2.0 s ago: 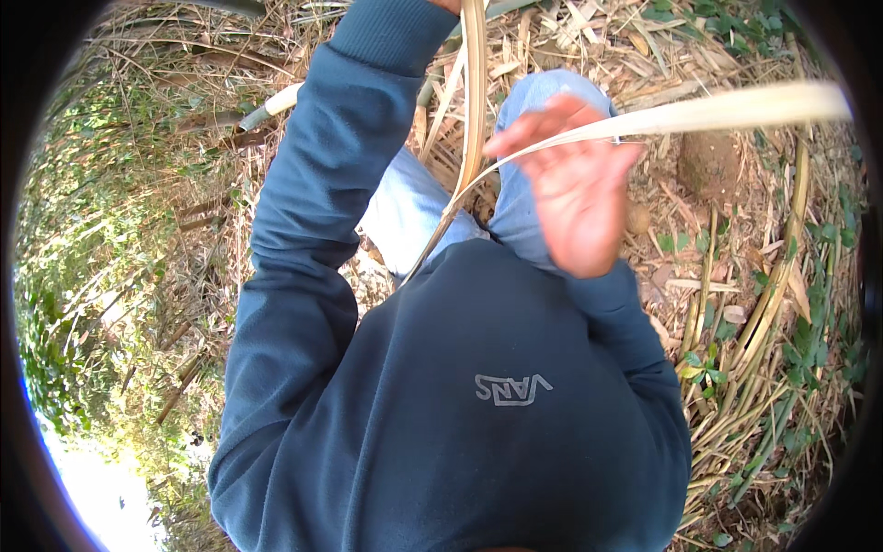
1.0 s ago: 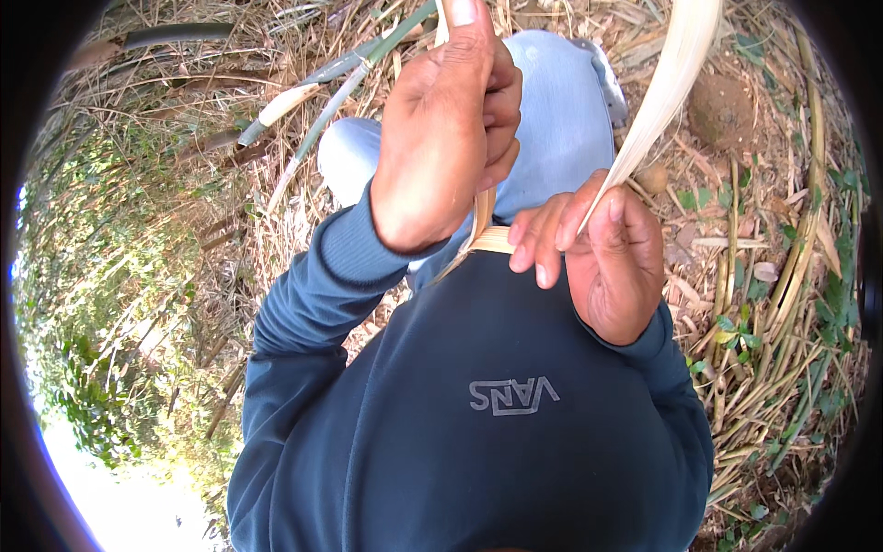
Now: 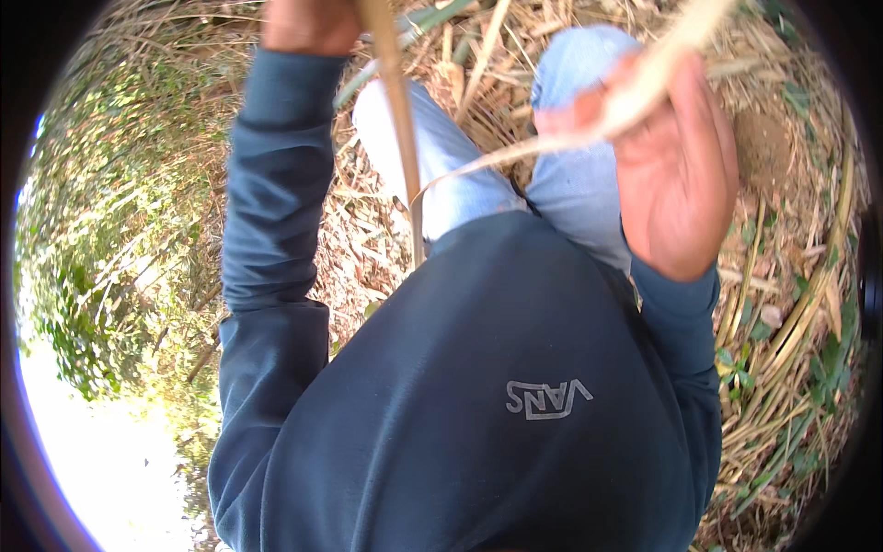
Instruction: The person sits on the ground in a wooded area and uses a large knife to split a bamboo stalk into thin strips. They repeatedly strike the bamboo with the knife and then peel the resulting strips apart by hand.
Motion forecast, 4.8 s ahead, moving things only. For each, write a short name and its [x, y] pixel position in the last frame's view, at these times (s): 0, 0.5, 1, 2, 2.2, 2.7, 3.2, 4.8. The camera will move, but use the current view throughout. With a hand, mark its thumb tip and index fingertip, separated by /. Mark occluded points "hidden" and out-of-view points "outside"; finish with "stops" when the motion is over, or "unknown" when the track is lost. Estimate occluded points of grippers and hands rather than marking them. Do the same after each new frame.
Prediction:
thin pale bamboo strip: [607, 121] [517, 17] [619, 126] [464, 52] [493, 37] [477, 150] [441, 114] [551, 273]
green-backed bamboo strip: [396, 90] [489, 65] [487, 97] [466, 17] [475, 17] [446, 122] [462, 63] [428, 168]
left hand: outside [515, 13]/[539, 29] [507, 1]/[513, 27] [436, 26]/[454, 49] [472, 18]/[510, 40] [457, 4]/[473, 30] [485, 5]/[514, 33] [420, 16]/[408, 31]
right hand: [705, 77]/[617, 64] outside [706, 90]/[681, 72] [477, 17]/[465, 19] [501, 23]/[490, 26] [503, 126]/[469, 138] [462, 75]/[440, 83] [657, 191]/[625, 231]

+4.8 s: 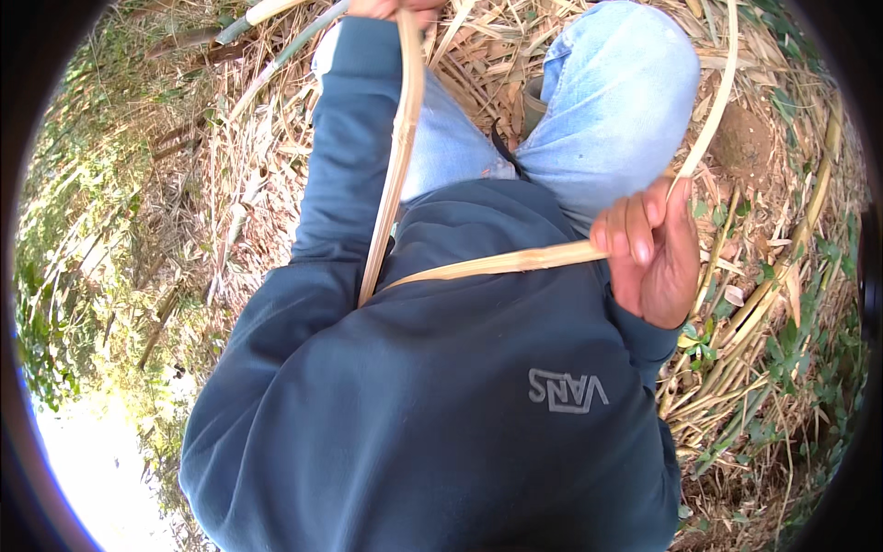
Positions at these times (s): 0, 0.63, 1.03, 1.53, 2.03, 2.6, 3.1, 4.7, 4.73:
thin pale bamboo strip: [573, 253] [388, 29] hidden [245, 164] [134, 238] [129, 161] outside hidden hidden
green-backed bamboo strip: [407, 117] [464, 9] [438, 95] outside [451, 70] outside [470, 3] outside outside
left hand: outside [451, 28]/[488, 44] [457, 12]/[481, 25] outside outside/[481, 19] outside [440, 70]/[467, 101] [447, 39]/[434, 73] [451, 38]/[439, 72]
right hand: [694, 185]/[662, 220] outside [559, 30]/[515, 34] outside [599, 30]/[565, 21] [439, 90]/[417, 94] [454, 75]/[441, 80] [685, 541]/[686, 532] [689, 502]/[686, 497]

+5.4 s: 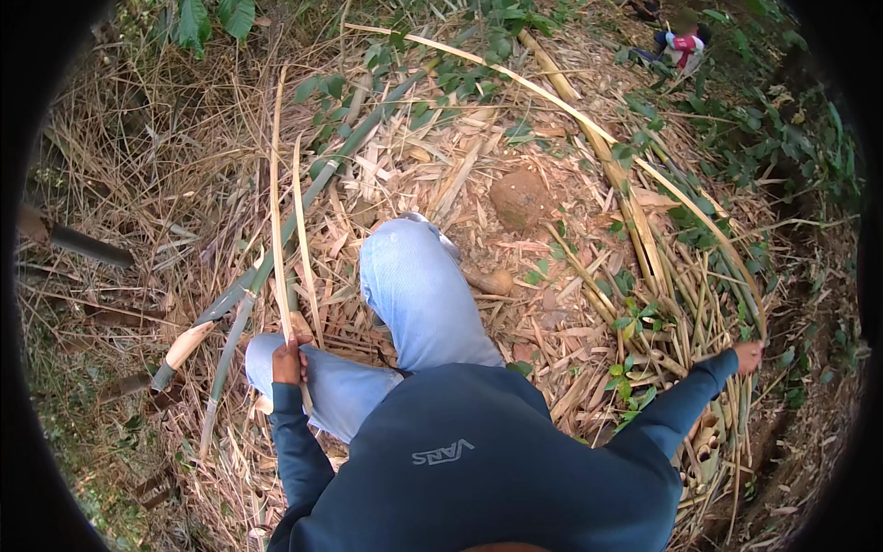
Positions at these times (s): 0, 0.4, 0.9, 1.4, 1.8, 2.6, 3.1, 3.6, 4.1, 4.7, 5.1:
thin pale bamboo strip: [621, 146] [546, 95] [556, 133] stops
green-backed bamboo strip: [279, 255] [275, 256] [245, 296] [228, 237] [135, 406] [159, 461] [223, 337] [260, 275] [321, 247] [225, 214] [232, 224]
left hand: [289, 334]/[305, 342] [291, 343]/[305, 354] [287, 487]/[288, 493] outside [194, 471]/[169, 467] [160, 504]/[154, 488] outside outside [338, 194]/[321, 184] [228, 216]/[231, 219] [230, 244]/[230, 261]
right hand: [754, 338]/[747, 343] [687, 241]/[693, 237] [281, 239]/[267, 222] [221, 298]/[213, 282] [155, 486]/[145, 442] [169, 487]/[117, 443] [251, 205]/[258, 201] [251, 336]/[254, 320] [249, 365]/[245, 377] [383, 303]/[364, 294] [455, 272]/[465, 252]

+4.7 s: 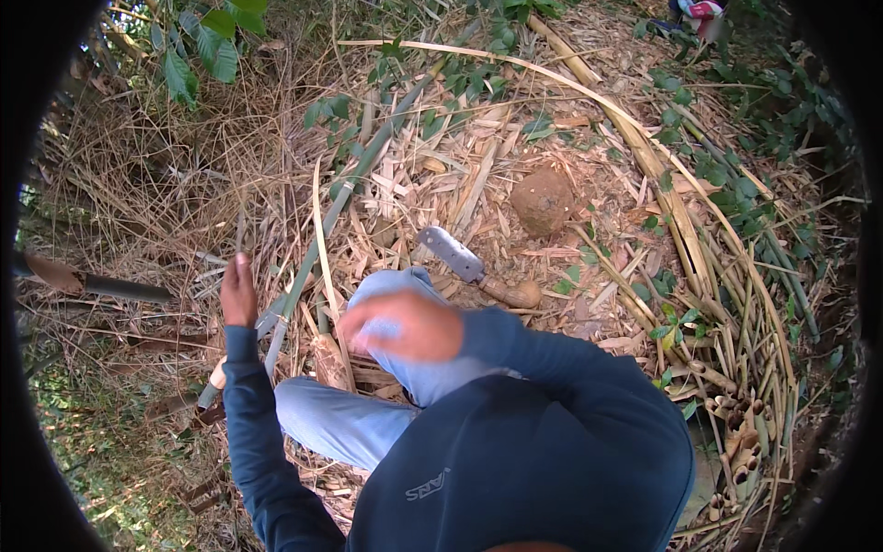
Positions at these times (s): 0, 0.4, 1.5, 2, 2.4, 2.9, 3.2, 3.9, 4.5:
green-backed bamboo strip: [241, 255] [247, 265] [292, 282] [324, 291] [346, 294] [354, 302] [355, 302] [358, 300] [362, 300]
large knife with wooden handle: [468, 266] [472, 265] [405, 136] [366, 260] [385, 270] [384, 281] [382, 282] [384, 280] [386, 273]
left hand: [242, 258]/[249, 257] [247, 284]/[249, 298] [294, 288]/[298, 284] [328, 296]/[335, 293] [338, 288]/[350, 293] [346, 294]/[357, 298] [347, 296]/[359, 301] [349, 295]/[360, 299] [354, 294]/[364, 300]
right hand: [372, 345]/[357, 335] [488, 285]/[498, 263] [423, 194]/[421, 203] [382, 280]/[384, 289] [391, 290]/[388, 293] [390, 301]/[387, 301] [390, 303]/[386, 303] [391, 301]/[387, 302] [393, 292]/[394, 297]

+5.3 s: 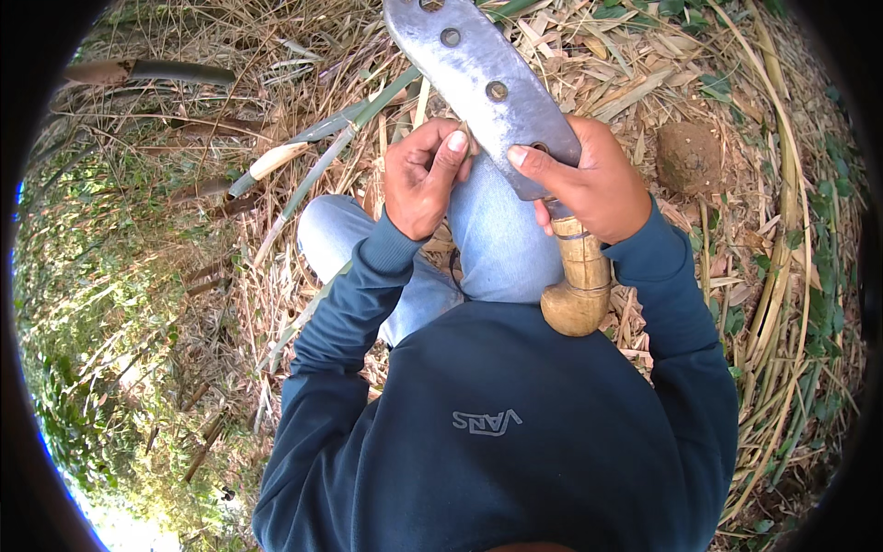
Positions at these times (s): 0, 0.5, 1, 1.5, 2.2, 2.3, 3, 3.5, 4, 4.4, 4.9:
large knife with wooden handle: [521, 128] [520, 128] [513, 128] [507, 126] [519, 129] [518, 129] [513, 126] [511, 124] stops
right hand: [518, 154]/[511, 163] [515, 154]/[511, 162] [503, 154]/[502, 155] [500, 152]/[498, 156] [509, 155]/[502, 158] [506, 156]/[502, 160] [502, 151]/[501, 160] [496, 149]/[494, 155] [489, 147]/[487, 151] [491, 148]/[489, 152] [490, 151]/[489, 159]

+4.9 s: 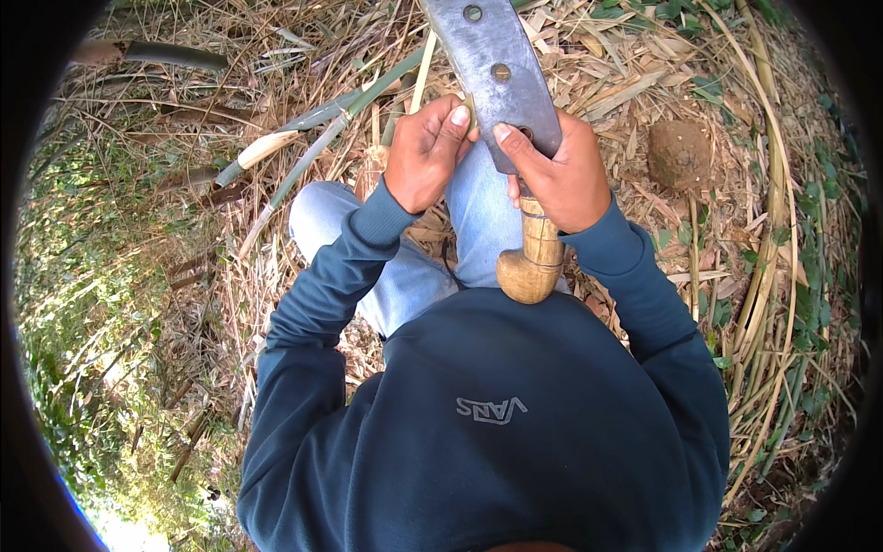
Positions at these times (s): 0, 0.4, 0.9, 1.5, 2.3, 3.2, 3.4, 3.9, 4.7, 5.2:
green-backed bamboo strip: [469, 116] [474, 114] [471, 120] [473, 123] [470, 121] [475, 128] [466, 130] [437, 130] [400, 155] [391, 181]
large knife with wooden handle: [516, 108] [523, 106] [523, 109] [523, 113] [516, 115] [508, 124] [500, 123] [611, 114] [579, 164] [579, 164]
left hand: [465, 108]/[470, 138] [466, 107]/[471, 137] [461, 117]/[466, 150] [466, 120]/[470, 153] [462, 119]/[468, 151] [465, 123]/[466, 152] [460, 125]/[465, 154] [419, 112]/[444, 157] [379, 138]/[411, 181] [363, 158]/[404, 205]
right hand: [502, 132]/[499, 141] [511, 131]/[504, 134] [512, 133]/[509, 138] [511, 138]/[511, 147] [503, 139]/[497, 145] [494, 144]/[487, 151] [490, 145]/[487, 143] [604, 118]/[608, 114] [415, 153]/[431, 169] [400, 168]/[406, 180]

